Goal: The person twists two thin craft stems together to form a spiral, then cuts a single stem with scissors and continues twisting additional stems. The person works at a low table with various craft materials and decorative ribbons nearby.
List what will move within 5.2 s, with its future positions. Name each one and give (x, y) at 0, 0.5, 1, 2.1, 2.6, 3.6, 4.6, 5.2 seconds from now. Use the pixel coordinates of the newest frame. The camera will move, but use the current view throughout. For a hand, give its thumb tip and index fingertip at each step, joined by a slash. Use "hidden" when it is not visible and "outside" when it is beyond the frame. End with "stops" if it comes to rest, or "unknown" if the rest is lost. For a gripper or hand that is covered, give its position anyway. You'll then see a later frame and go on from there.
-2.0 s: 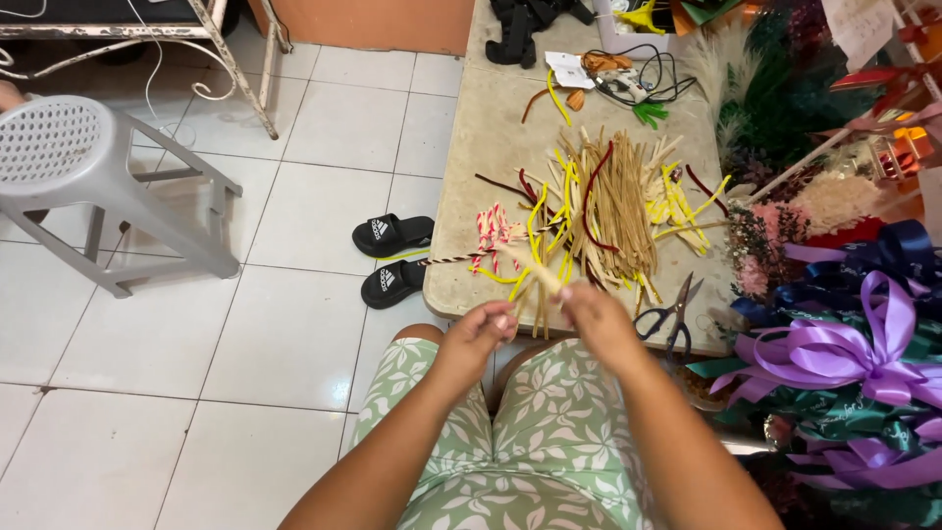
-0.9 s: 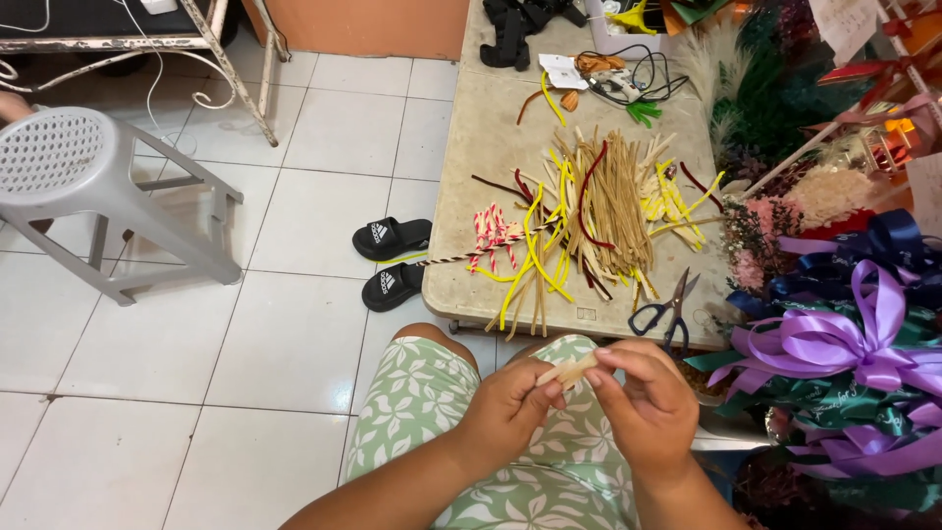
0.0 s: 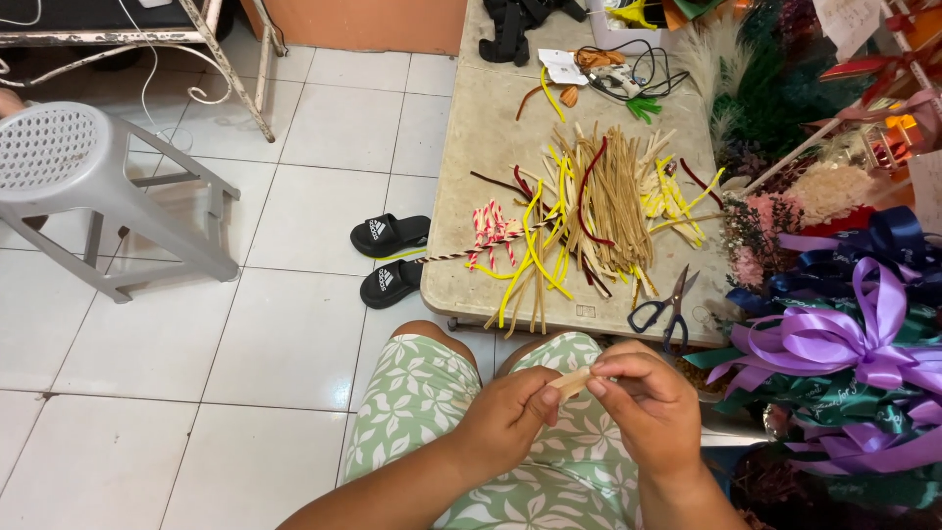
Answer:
bundle of cream pipe cleaners: (559, 387) (563, 393) (567, 383) (429, 336) (433, 340) (450, 352) (454, 371) (530, 354)
left hand: (554, 387)/(557, 413) (558, 393)/(550, 420) (563, 399)/(569, 422) (342, 256)/(363, 284) (352, 254)/(365, 278) (374, 260)/(382, 279) (407, 268)/(421, 269) (524, 349)/(533, 365)
right hand: (592, 382)/(597, 372) (595, 386)/(602, 366) (592, 388)/(601, 350) (518, 425)/(499, 424) (520, 446)/(513, 466) (522, 433)/(498, 440) (506, 481)/(486, 482) (538, 376)/(532, 373)

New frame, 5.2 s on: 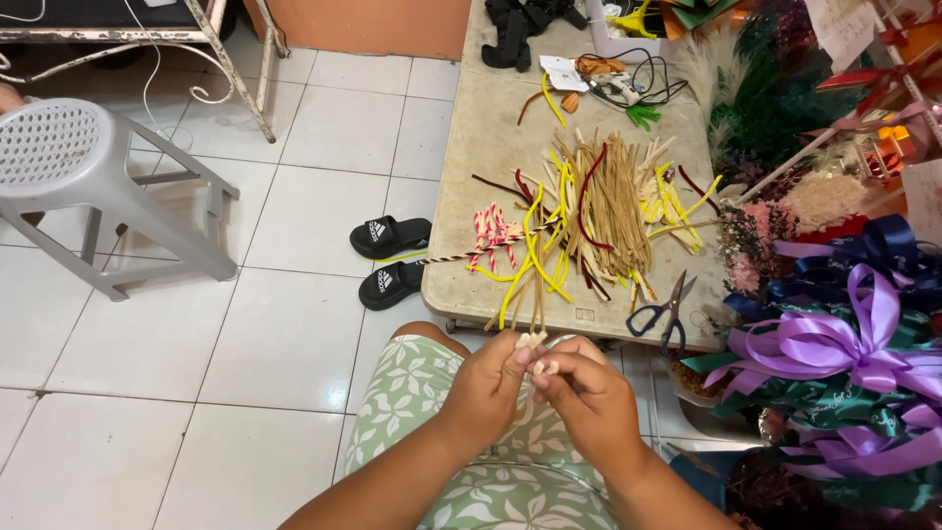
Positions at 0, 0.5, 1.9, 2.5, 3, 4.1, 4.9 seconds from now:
bundle of cream pipe cleaners: (531, 353) (538, 349) (554, 387) (531, 416) (501, 344) (470, 351) (463, 350)
left hand: (525, 348)/(534, 365) (528, 351)/(537, 364) (558, 399)/(567, 429) (561, 398)/(565, 426) (513, 347)/(531, 365) (453, 323)/(476, 341) (425, 320)/(447, 333)
right hand: (539, 375)/(533, 372) (542, 358)/(539, 358) (562, 389)/(551, 364) (568, 389)/(577, 371) (516, 408)/(510, 358) (507, 389)/(503, 407) (522, 385)/(506, 400)

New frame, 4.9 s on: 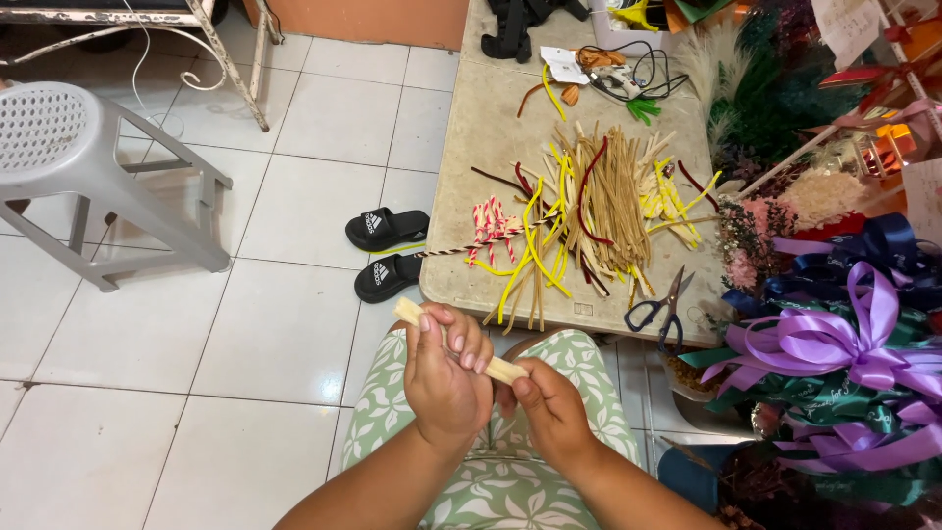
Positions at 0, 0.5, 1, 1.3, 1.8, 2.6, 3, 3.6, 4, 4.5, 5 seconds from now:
bundle of cream pipe cleaners: (462, 344) (457, 339) (516, 368) (516, 351) (525, 346) (512, 326) (483, 303) (498, 311) (509, 336) (521, 348) (513, 343)
dark blue-handled scissors: (667, 305) (667, 305) (667, 305) (667, 305) (672, 302) (607, 346) (553, 412) (559, 399) (580, 412) stops
left hand: (425, 315)/(447, 327) (424, 313)/(444, 314) (519, 383)/(515, 371) (521, 363)/(508, 378) (523, 350)/(537, 376) (507, 335)/(520, 340) (479, 314)/(496, 316) (490, 328)/(495, 329) (506, 347)/(505, 351) (508, 353)/(516, 364) (499, 341)/(516, 363)
right hand: (522, 380)/(504, 395) (516, 372)/(514, 362) (535, 367)/(533, 362) (633, 293)/(651, 273) (644, 315)/(672, 313) (576, 381)/(571, 347) (575, 441)/(510, 410) (584, 425)/(514, 403) (610, 456)/(534, 412) (614, 468)/(538, 413) (623, 466)/(539, 423)

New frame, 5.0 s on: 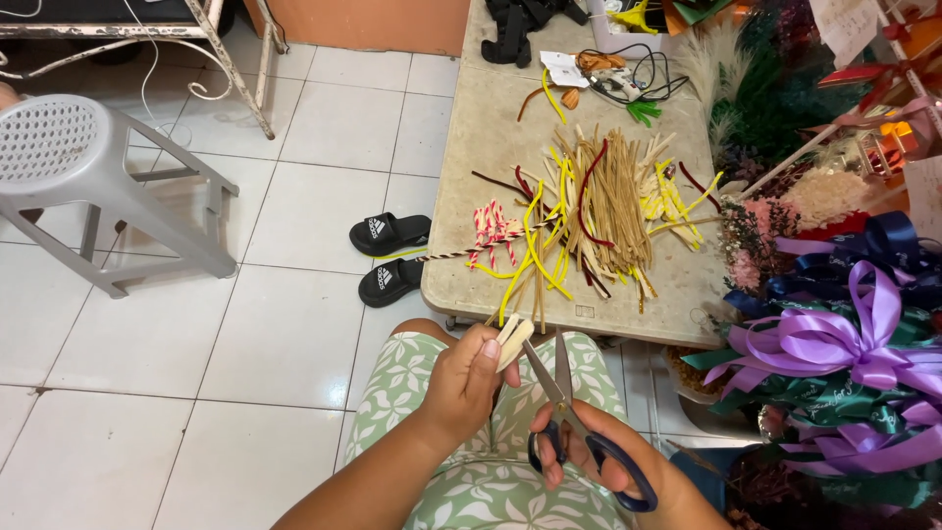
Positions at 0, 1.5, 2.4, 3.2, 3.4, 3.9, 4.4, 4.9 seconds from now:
bundle of cream pipe cleaners: (508, 344) (493, 336) (457, 351) (491, 350) (490, 349) (584, 268) (566, 257) (566, 257)
dark blue-handled scissors: (570, 417) (610, 366) (679, 296) stops
left hand: (493, 343)/(511, 365) (484, 346)/(497, 362) (442, 323)/(468, 324) (491, 344)/(498, 339) (491, 344)/(500, 339) (469, 343)/(478, 340) (456, 337)/(468, 334) (441, 271)/(449, 258)
right hand: (615, 467)/(534, 425) (610, 396)/(582, 362) (660, 306)/(686, 302) (506, 379)/(503, 385) (509, 379)/(498, 386) (586, 302)/(582, 305) (590, 263)/(591, 261) (573, 311)/(561, 306)

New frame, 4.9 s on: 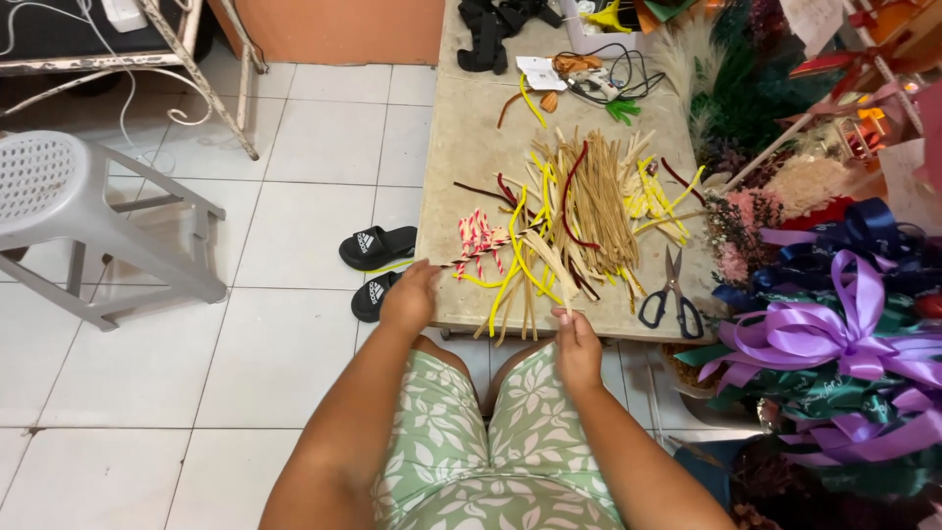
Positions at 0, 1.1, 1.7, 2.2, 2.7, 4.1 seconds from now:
brown and cream twisted stem: (486, 252) (473, 213) (519, 311) (524, 321) (513, 343) (520, 363)
single short cream pipe cleaner: (565, 297) (549, 295) (544, 324) (593, 283) (590, 286) (498, 346)
left hand: (430, 284)/(438, 271) (428, 223)/(424, 209) (428, 316)/(429, 308) (431, 337)/(432, 330) (467, 386)/(473, 333) (496, 357)/(490, 351)
right hand: (564, 317)/(552, 312) (554, 316)/(541, 316) (543, 346)/(521, 329) (578, 330)/(561, 305) (569, 334)/(555, 314) (500, 390)/(487, 406)

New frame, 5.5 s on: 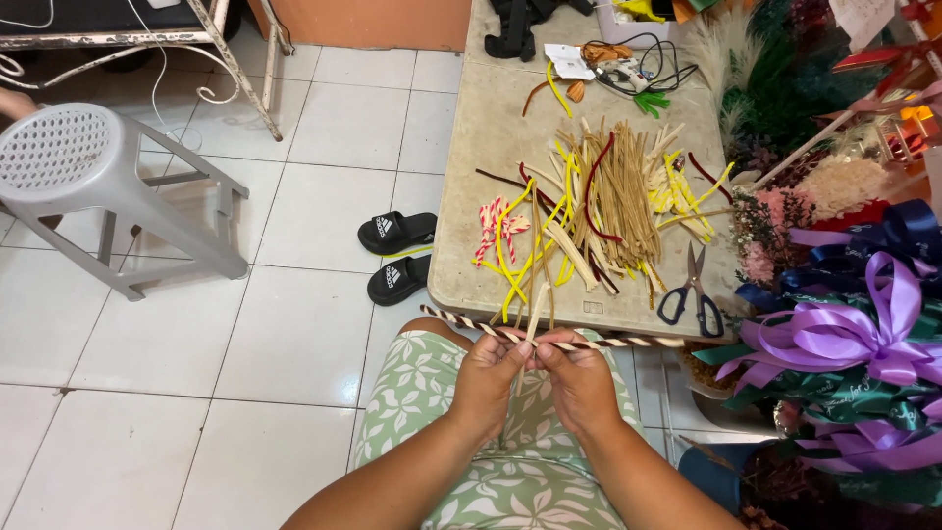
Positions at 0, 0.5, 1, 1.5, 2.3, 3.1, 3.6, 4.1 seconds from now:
brown and cream twisted stem: (548, 344) (553, 346) (553, 350) (562, 357) (567, 367) (561, 363) (575, 358) (579, 373)
single short cream pipe cleaner: (530, 336) (534, 334) (535, 333) (532, 333) (536, 359) (533, 388) (554, 353) (545, 356)
left hand: (529, 346)/(527, 338) (531, 348)/(531, 342) (531, 346)/(531, 339) (529, 344)/(527, 343) (537, 360)/(533, 360) (535, 353)/(524, 363) (546, 363)/(541, 365) (544, 361)/(537, 367)
right hand: (541, 349)/(541, 343) (542, 351)/(544, 343) (540, 356)/(549, 349) (536, 355)/(537, 342) (550, 359)/(542, 352) (543, 365)/(541, 351) (557, 360)/(564, 360) (555, 367)/(551, 353)

